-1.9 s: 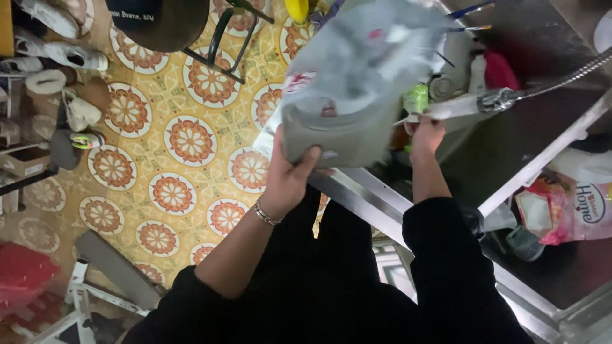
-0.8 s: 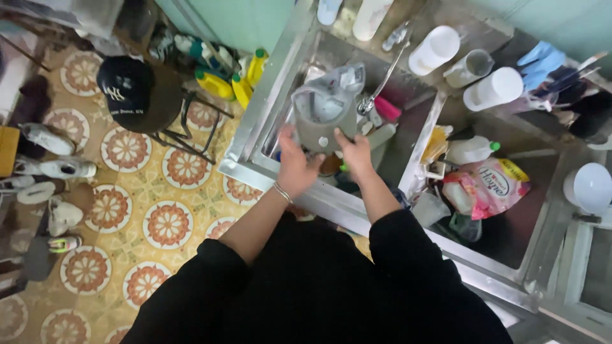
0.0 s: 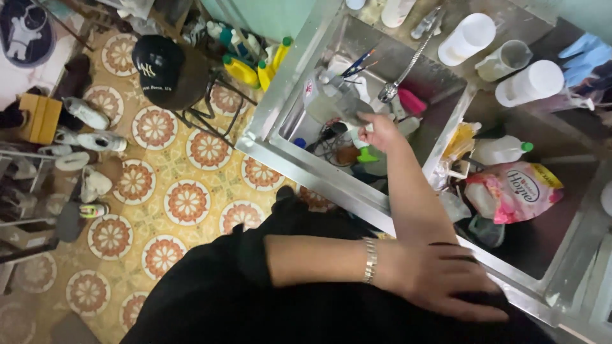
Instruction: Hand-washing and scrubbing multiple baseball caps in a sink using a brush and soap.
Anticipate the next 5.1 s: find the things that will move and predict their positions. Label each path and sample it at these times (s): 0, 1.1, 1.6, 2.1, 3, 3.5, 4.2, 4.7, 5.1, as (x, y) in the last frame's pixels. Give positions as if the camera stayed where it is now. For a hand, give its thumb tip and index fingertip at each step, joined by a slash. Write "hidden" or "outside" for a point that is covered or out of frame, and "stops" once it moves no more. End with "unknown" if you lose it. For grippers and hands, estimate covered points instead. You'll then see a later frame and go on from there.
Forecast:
gray baseball cap: (330, 101) (293, 129) (304, 126) (325, 90) (346, 80) (335, 77) (331, 79) (295, 113) (285, 117)
spray bottle with green trigger: (363, 145) (363, 145) (351, 154) (410, 130) (375, 159) (387, 154) (393, 135) (358, 135) (358, 135)
left hand: (460, 299)/(497, 315) (291, 154)/(290, 159) (305, 144)/(298, 150) (314, 124)/(307, 132) (328, 127)/(326, 135) (320, 121)/(316, 133) (315, 122)/(312, 123) (295, 141)/(294, 147) (287, 145)/(286, 147)
right hand: (356, 115)/(359, 114) (370, 160)/(367, 154) (354, 152)/(354, 143) (411, 111)/(427, 103) (352, 164)/(366, 149) (363, 142)/(378, 133) (371, 110)/(390, 105) (410, 102)/(410, 98) (409, 48)/(408, 52)

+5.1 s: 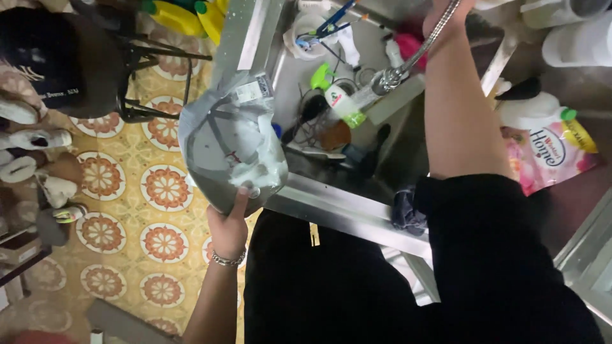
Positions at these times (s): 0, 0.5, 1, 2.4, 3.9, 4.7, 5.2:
gray baseball cap: (232, 145) (239, 149) (260, 153) (270, 148) (230, 167) (215, 150) (239, 159)
white and gray scrub brush: hidden hidden (334, 165) (280, 232) (309, 199) (240, 213) (278, 184)
left hand: (243, 189)/(244, 187) (249, 185)/(248, 182) (261, 204)/(258, 202) (288, 210)/(288, 209) (267, 217)/(265, 204) (230, 215)/(227, 195) (227, 212)/(232, 213)
right hand: outside (334, 156)/(334, 147) (334, 167)/(338, 166) (282, 245)/(285, 221) (300, 213)/(309, 202) (247, 223)/(258, 209) (266, 198)/(278, 182)

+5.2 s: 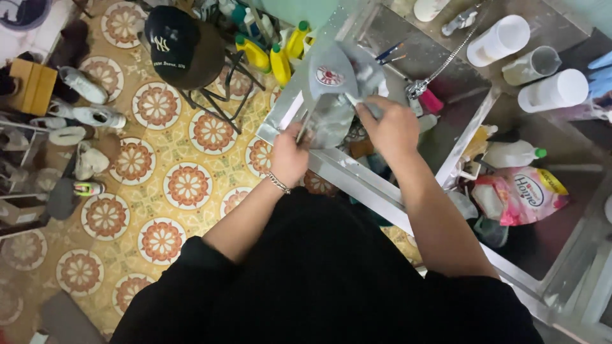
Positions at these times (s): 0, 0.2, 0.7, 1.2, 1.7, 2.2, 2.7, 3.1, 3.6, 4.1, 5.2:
gray baseball cap: (335, 91) (332, 78) (330, 76) (338, 89) (342, 108) (352, 145) (374, 118) (369, 120) (335, 121) (345, 99) (320, 108)
white and gray scrub brush: (361, 104) (328, 115) (330, 110) (334, 120) (333, 120) (345, 117) (328, 141) (345, 143) (385, 96) (394, 95) (363, 137)
left hand: (310, 132)/(312, 136) (314, 129)/(316, 133) (323, 130)/(322, 134) (321, 139)/(318, 141) (327, 145)/(307, 123) (334, 147)/(326, 132) (346, 157)/(330, 133) (354, 172)/(334, 131) (324, 142)/(307, 128) (317, 122)/(297, 115) (321, 143)/(329, 137)
right hand: (352, 111)/(359, 107) (331, 122)/(335, 114) (331, 123)/(333, 113) (334, 123)/(336, 118) (335, 130)/(339, 120) (344, 124)/(346, 117) (336, 143)/(338, 133) (342, 143)/(343, 135) (378, 110)/(385, 96) (359, 122)/(375, 112) (355, 150)/(363, 141)

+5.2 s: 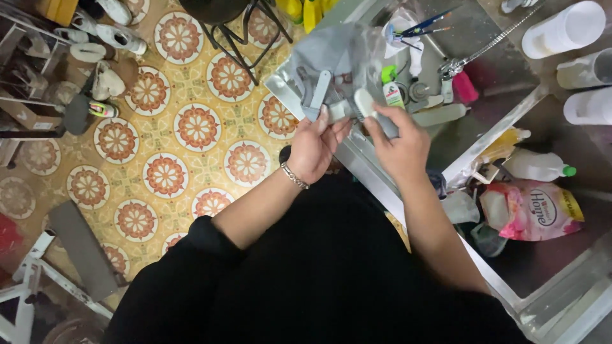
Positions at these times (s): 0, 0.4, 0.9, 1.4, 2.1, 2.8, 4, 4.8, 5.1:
gray baseball cap: (335, 69) (331, 53) (350, 66) (347, 68) (345, 70) (332, 75) (318, 87) (406, 59) (412, 68)
white and gray scrub brush: (372, 110) (370, 107) (388, 104) (348, 129) (381, 101) (354, 122) (444, 75) (482, 122) (497, 118)
left hand: (327, 108)/(338, 104) (329, 101)/(334, 111) (323, 105)/(349, 119) (321, 107)/(348, 113) (322, 108)/(357, 113) (323, 113)/(360, 119) (312, 108)/(352, 106) (328, 99)/(315, 87) (328, 93)/(336, 96)
right hand: (360, 123)/(371, 114) (363, 118)/(372, 112) (377, 112)/(386, 105) (355, 119)/(363, 117) (375, 103)/(381, 102) (360, 119)/(368, 121) (442, 81)/(442, 77) (428, 104)/(456, 123) (439, 107)/(464, 117)

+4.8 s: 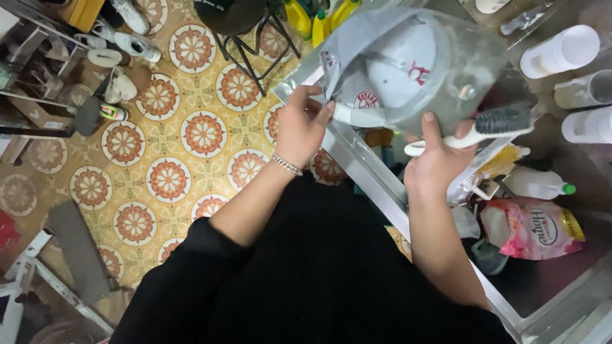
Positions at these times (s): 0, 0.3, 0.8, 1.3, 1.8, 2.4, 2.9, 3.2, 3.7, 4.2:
gray baseball cap: (406, 69) (412, 77) (328, 100) (338, 97) (341, 102) (336, 94) (341, 88) (346, 95) (347, 70) (349, 68)
white and gray scrub brush: (478, 130) (493, 128) (445, 99) (374, 116) (344, 134) (357, 128) (359, 123) (355, 131) (422, 107) (431, 124)
left hand: (332, 104)/(320, 93) (332, 97)/(340, 101) (331, 104)/(332, 111) (333, 116)/(337, 116) (339, 126)/(342, 128) (336, 116)/(338, 120) (335, 114)/(336, 121) (333, 113)/(334, 122) (291, 64)/(305, 66) (339, 106)/(295, 86)
right hand: (427, 112)/(453, 130) (437, 116)/(462, 126) (436, 110)/(446, 102) (365, 120)/(377, 112) (357, 124)/(365, 125) (371, 117)/(377, 120) (367, 115)/(372, 116) (364, 120)/(371, 121) (433, 91)/(414, 111) (389, 107)/(410, 130)

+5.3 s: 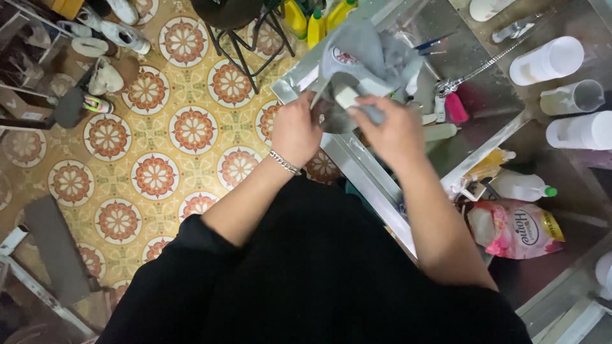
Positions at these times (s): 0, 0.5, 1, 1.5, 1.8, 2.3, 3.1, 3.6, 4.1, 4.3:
gray baseball cap: (361, 69) (355, 70) (348, 66) (355, 67) (344, 79) (347, 77) (344, 83) (377, 129) (373, 131) (373, 136)
white and gray scrub brush: (355, 102) (351, 98) (333, 101) (337, 100) (333, 105) (336, 106) (397, 93) (477, 75) (468, 86) (494, 95)
left hand: (316, 110)/(318, 107) (318, 116)/(319, 110) (314, 119)/(316, 112) (312, 127)/(310, 112) (307, 127)/(310, 108) (308, 128)/(308, 107) (324, 113)/(284, 97) (337, 101)/(328, 114) (335, 112)/(349, 99) (328, 112)/(343, 102)
right hand: (357, 112)/(363, 102) (345, 103)/(351, 97) (331, 99)/(333, 100) (331, 102)/(336, 101) (330, 102)/(333, 103) (334, 109)/(342, 104) (361, 104)/(384, 94) (427, 95)/(447, 88) (426, 95)/(453, 88) (439, 93)/(452, 104)

